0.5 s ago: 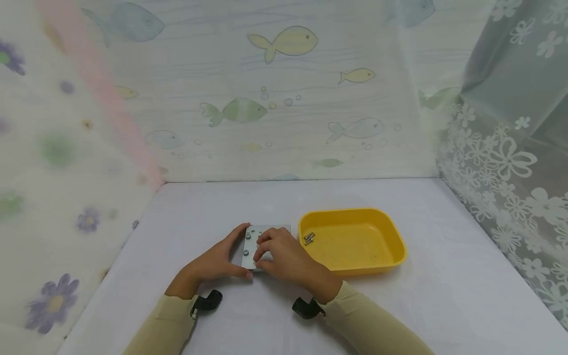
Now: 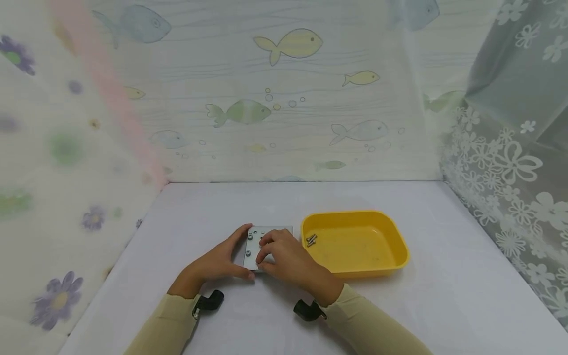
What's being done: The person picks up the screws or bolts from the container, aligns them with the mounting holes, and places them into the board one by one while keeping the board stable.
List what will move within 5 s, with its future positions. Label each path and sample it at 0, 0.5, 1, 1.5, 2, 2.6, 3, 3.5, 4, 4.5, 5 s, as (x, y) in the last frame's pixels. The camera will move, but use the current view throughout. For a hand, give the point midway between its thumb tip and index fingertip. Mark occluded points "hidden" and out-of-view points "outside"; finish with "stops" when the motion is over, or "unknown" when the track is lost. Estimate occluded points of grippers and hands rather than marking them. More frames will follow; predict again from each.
right hand: (257, 265) (257, 264) (263, 255) (276, 241) (287, 235) (304, 234) (310, 235) (313, 238) (314, 244) stops

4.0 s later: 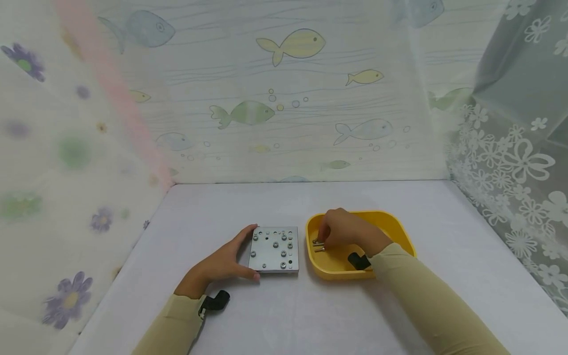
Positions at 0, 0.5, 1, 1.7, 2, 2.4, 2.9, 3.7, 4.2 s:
silver bolt: (319, 246) (319, 246) (318, 245) (320, 246) (321, 244) (319, 237) (316, 229) (297, 241) (291, 257)
right hand: (319, 244) (320, 245) (321, 245) (321, 243) (319, 243) (319, 236) (316, 229) (297, 241) (290, 256)

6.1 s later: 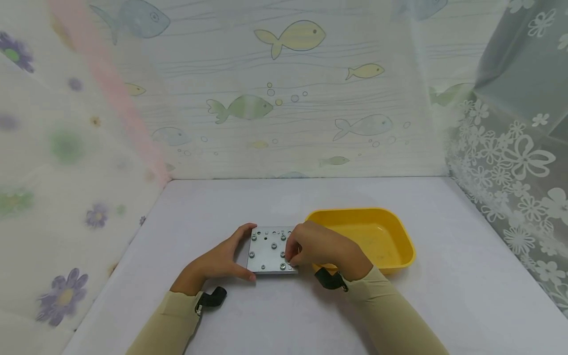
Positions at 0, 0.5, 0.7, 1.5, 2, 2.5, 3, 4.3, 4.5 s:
right hand: (286, 263) (285, 247) (289, 239) (308, 225) (315, 230) (313, 238) (313, 241) (312, 238) (310, 233)

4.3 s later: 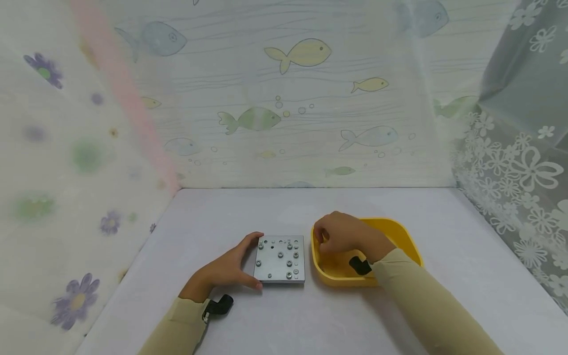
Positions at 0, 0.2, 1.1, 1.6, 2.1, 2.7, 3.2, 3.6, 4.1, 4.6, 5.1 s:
silver bolt: (320, 247) (319, 240) (298, 227) (282, 231) (273, 239) (272, 244) stops
right hand: (319, 247) (317, 241) (297, 228) (281, 232) (273, 238) (270, 243) (270, 242) (272, 245) (269, 244) (276, 235) (302, 236)

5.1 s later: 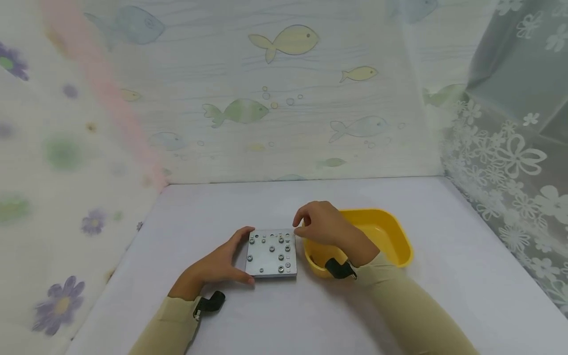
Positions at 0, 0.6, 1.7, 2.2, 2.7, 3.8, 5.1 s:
silver bolt: (311, 260) (311, 260) (316, 261) (316, 254) (319, 243) (287, 231) (286, 235)
right hand: (293, 231) (317, 245) (315, 263) (313, 256) (318, 243) (286, 229) (283, 235)

